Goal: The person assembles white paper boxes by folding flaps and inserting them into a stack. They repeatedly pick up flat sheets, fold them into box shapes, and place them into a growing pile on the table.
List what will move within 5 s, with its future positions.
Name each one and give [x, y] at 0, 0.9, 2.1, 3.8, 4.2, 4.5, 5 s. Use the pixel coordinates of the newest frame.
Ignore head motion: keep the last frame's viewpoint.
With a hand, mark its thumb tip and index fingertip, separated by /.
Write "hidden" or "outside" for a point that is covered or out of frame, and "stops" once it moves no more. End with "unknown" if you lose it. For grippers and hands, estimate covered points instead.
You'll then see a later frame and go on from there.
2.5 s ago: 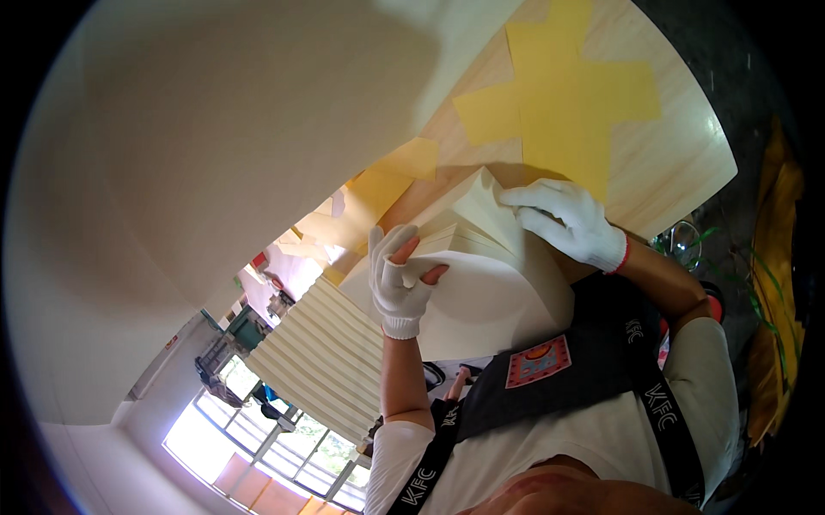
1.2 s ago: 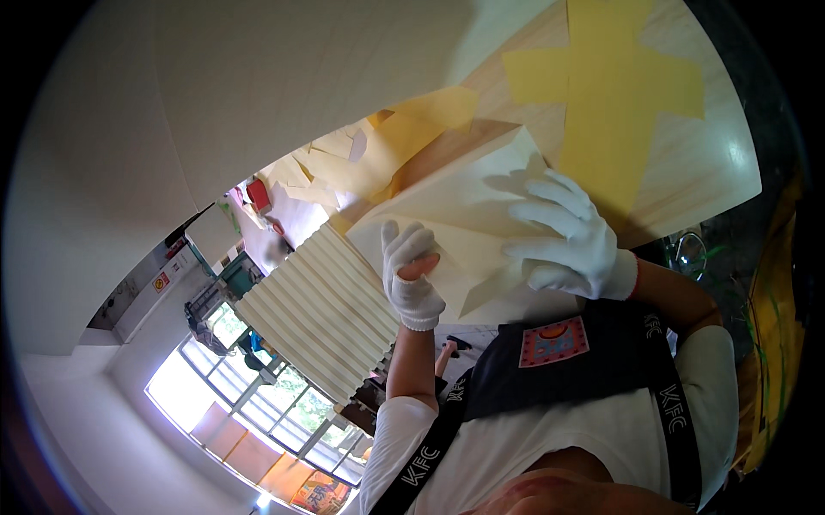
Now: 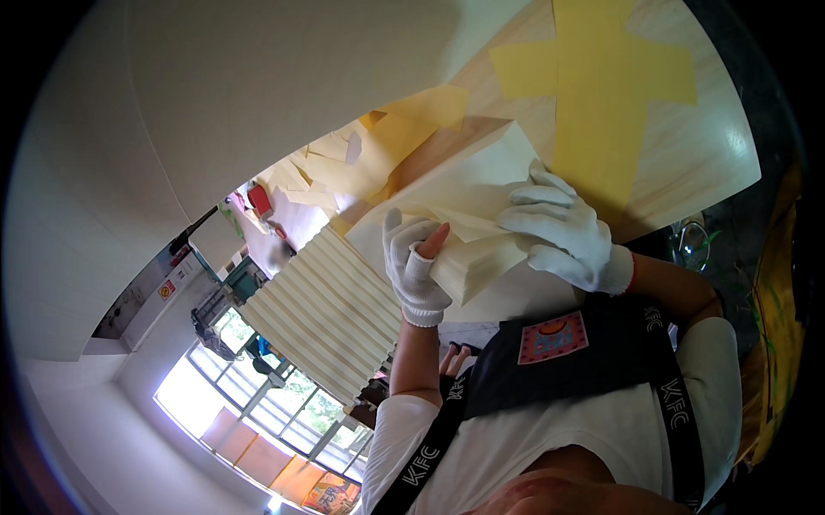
batch of white paper sheets: [474, 264] [462, 274] [462, 267] [470, 279] [474, 288] [477, 290] [457, 283]
yellow paper slip: hidden hidden hidden hidden [473, 253] [477, 244] [437, 232]
left hand: [458, 247]/[445, 226] [417, 254]/[411, 231] [426, 245]/[419, 246] [437, 255]/[423, 251] [433, 251]/[420, 247] [434, 252]/[421, 252] [430, 236]/[416, 197]
right hand: [529, 258]/[511, 221] [520, 289]/[506, 259] [532, 273]/[522, 238] [534, 278]/[523, 240] [534, 278]/[523, 240] [533, 278]/[529, 230] [522, 271]/[516, 245]

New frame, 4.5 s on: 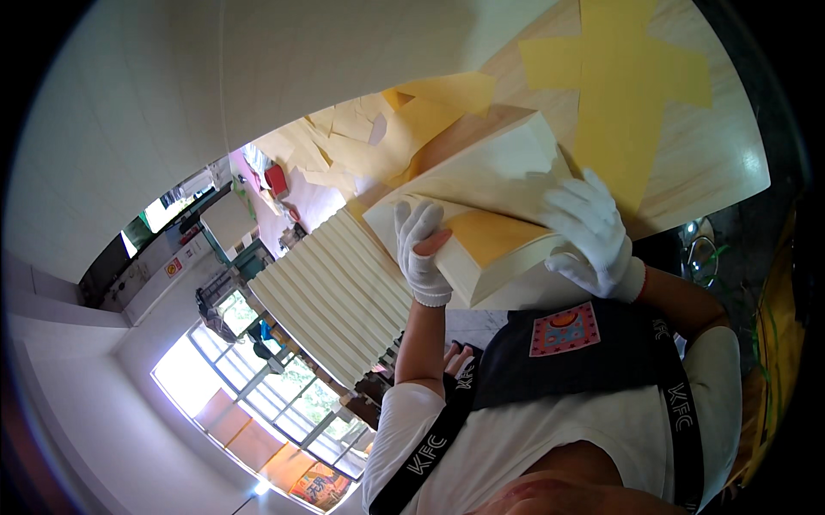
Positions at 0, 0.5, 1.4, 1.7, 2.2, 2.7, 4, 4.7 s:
batch of white paper sheets: [492, 273] [472, 271] [354, 254] [323, 298] [316, 298] [314, 280] [281, 361] [302, 335]
yellow paper slip: [492, 234] [449, 218] [350, 184] [268, 297] [265, 300] [260, 288] [450, 301] [450, 301]
left hand: [452, 235]/[440, 232] [449, 220]/[438, 180] [391, 305]/[379, 292] [350, 335]/[340, 327] [332, 340]/[321, 326] [325, 324]/[312, 312] [290, 410]/[275, 399] [335, 357]/[316, 348]
right hand: [549, 263]/[548, 215] [539, 256]/[535, 227] [441, 276]/[436, 227] [436, 266]/[422, 245] [435, 263]/[418, 244] [436, 263]/[417, 247] [289, 423]/[255, 408] [344, 379]/[323, 359]

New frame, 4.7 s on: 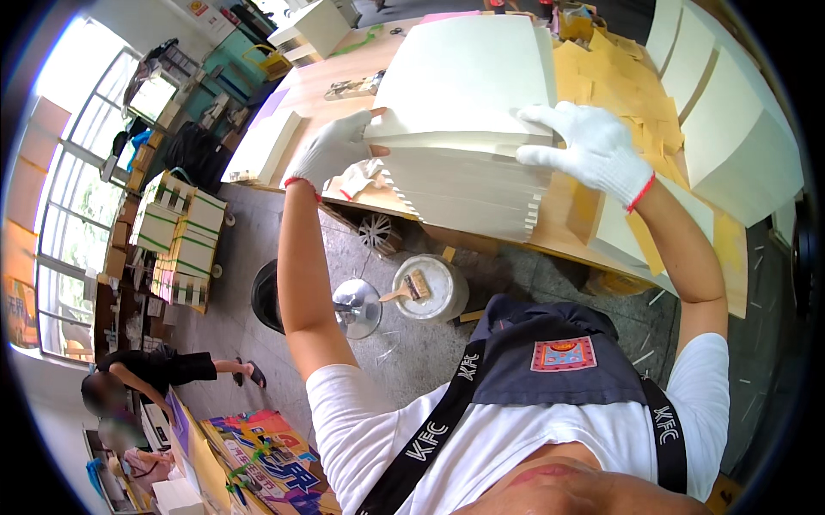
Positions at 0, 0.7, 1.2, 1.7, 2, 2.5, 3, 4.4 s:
batch of white paper sheets: [632, 232] [632, 232] [632, 232] [632, 232] [632, 232] [632, 232] [632, 232] [662, 251]
yellow paper slip: [647, 242] [647, 242] [647, 242] [647, 242] [647, 242] [655, 251] [726, 233] hidden
left hand: [383, 148]/[379, 113] [363, 145]/[374, 133] [370, 148]/[367, 138] [367, 153]/[370, 119] [381, 174]/[360, 138] [653, 244]/[671, 231] [679, 218]/[672, 202] [680, 222]/[688, 216]
right hand: [524, 150]/[532, 110] [535, 166]/[524, 136] [534, 170]/[521, 140] [523, 175]/[520, 147] [577, 220]/[584, 192] [666, 269]/[665, 262] [726, 262]/[722, 265] [702, 248]/[705, 226]

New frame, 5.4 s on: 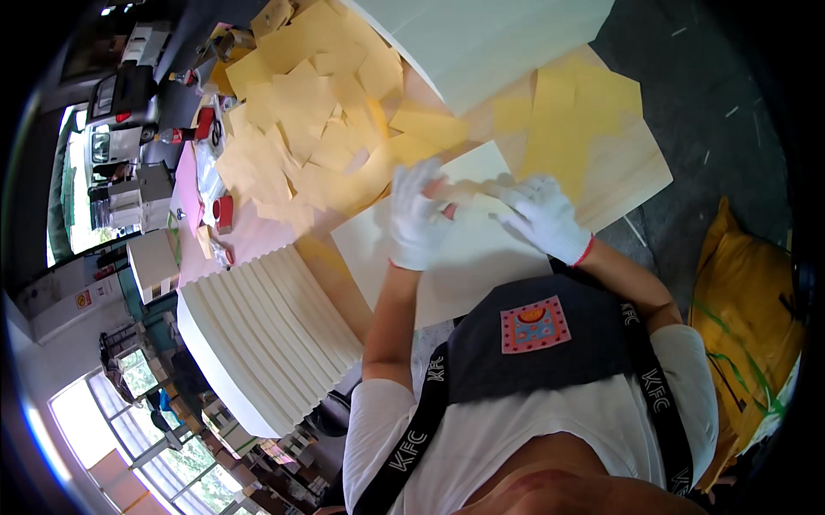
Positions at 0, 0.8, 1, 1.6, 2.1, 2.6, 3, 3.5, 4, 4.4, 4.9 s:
batch of white paper sheets: [467, 238] [427, 252] [392, 238] [277, 325] [246, 331] [210, 334] [164, 304] [187, 356] [219, 351] [226, 389] [225, 381]
yellow paper slip: hidden hidden hidden [228, 265] [212, 238] [207, 150] [125, 200] [300, 396] stops
left hand: [452, 202]/[443, 179] [466, 305]/[430, 287] [403, 291]/[387, 284] [292, 373]/[287, 362] [252, 363]/[252, 352] [213, 393]/[208, 376] [225, 461]/[194, 419] [184, 442]/[168, 412] [233, 407]/[221, 396] [255, 415]/[236, 403] [254, 409]/[237, 401]
right hand: [506, 222]/[496, 188] [450, 184]/[459, 183] [404, 176]/[401, 179] [391, 315]/[373, 282] [396, 308]/[377, 279] [259, 314]/[206, 295] [320, 327]/[298, 291] [216, 416]/[174, 370] [232, 361]/[233, 324] [278, 431]/[252, 425] [288, 415]/[260, 422]

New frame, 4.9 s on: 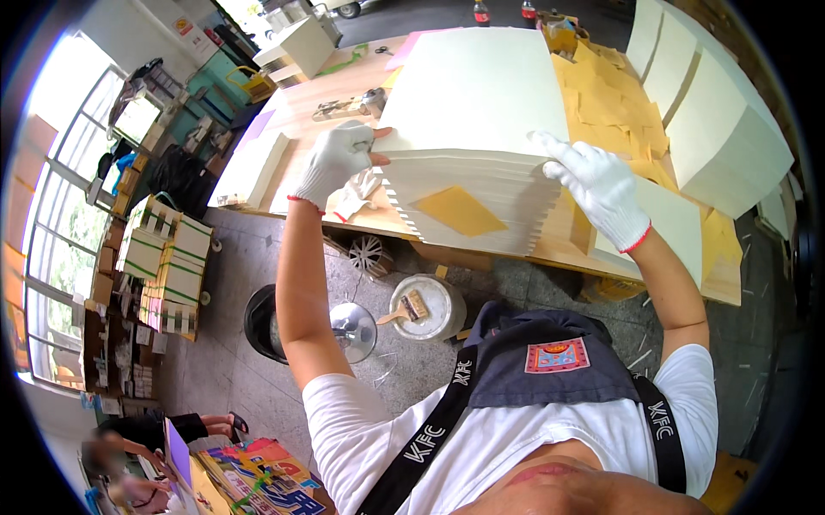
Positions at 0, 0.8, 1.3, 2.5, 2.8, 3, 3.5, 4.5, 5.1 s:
batch of white paper sheets: [474, 93] [477, 96] [481, 76] stops
left hand: [383, 162]/[385, 132] [379, 167]/[378, 139] [421, 148]/[412, 114] [652, 209]/[655, 191] [654, 212]/[665, 200] [652, 215]/[667, 207] [652, 216]/[670, 208] [658, 207]/[671, 196] [638, 201]/[644, 195]
right hand: [563, 173]/[539, 136] [555, 184]/[539, 147] [523, 199]/[522, 158] [689, 247]/[692, 224] [690, 249]/[689, 229] [690, 249]/[689, 230] [683, 256]/[687, 232] [679, 252]/[685, 229] [704, 222]/[687, 214]

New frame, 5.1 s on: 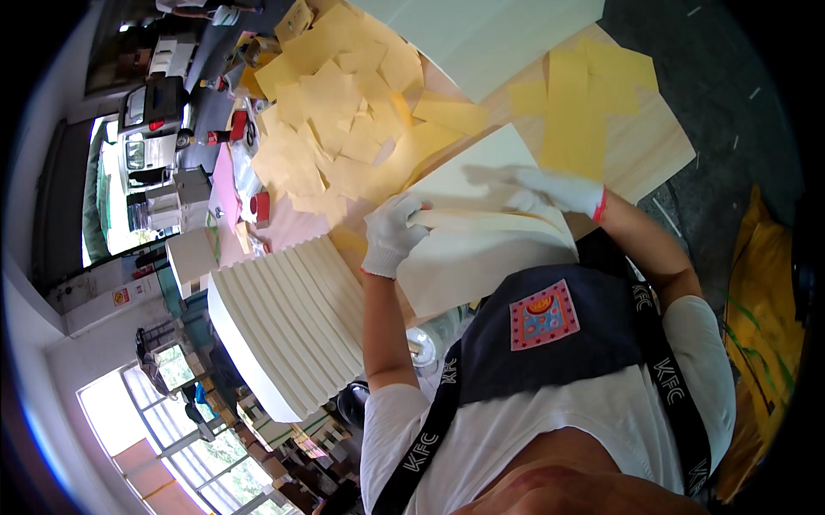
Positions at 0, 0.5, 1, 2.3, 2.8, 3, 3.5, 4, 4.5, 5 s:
batch of white paper sheets: [480, 251] [469, 256] [482, 252] [412, 287] [296, 336] [296, 346] [251, 366] [240, 390] [235, 439] [248, 391]
yellow paper slip: [468, 184] [454, 184] hidden [509, 216] stops
left hand: [424, 225]/[423, 209] [438, 220]/[428, 201] [437, 214]/[429, 199] [476, 268]/[448, 241] [340, 325]/[332, 319] [330, 332]/[321, 326] [277, 356]/[269, 341] [307, 378]/[282, 367] [242, 420]/[218, 408] [260, 381]/[252, 371]
right hand: [525, 158]/[498, 158] [540, 227]/[529, 214] [562, 170]/[548, 142] [447, 247]/[453, 222] [414, 263]/[397, 239] [420, 258]/[400, 238] [416, 267]/[402, 243] [369, 302]/[342, 297] [243, 396]/[208, 364] [252, 366]/[249, 327]

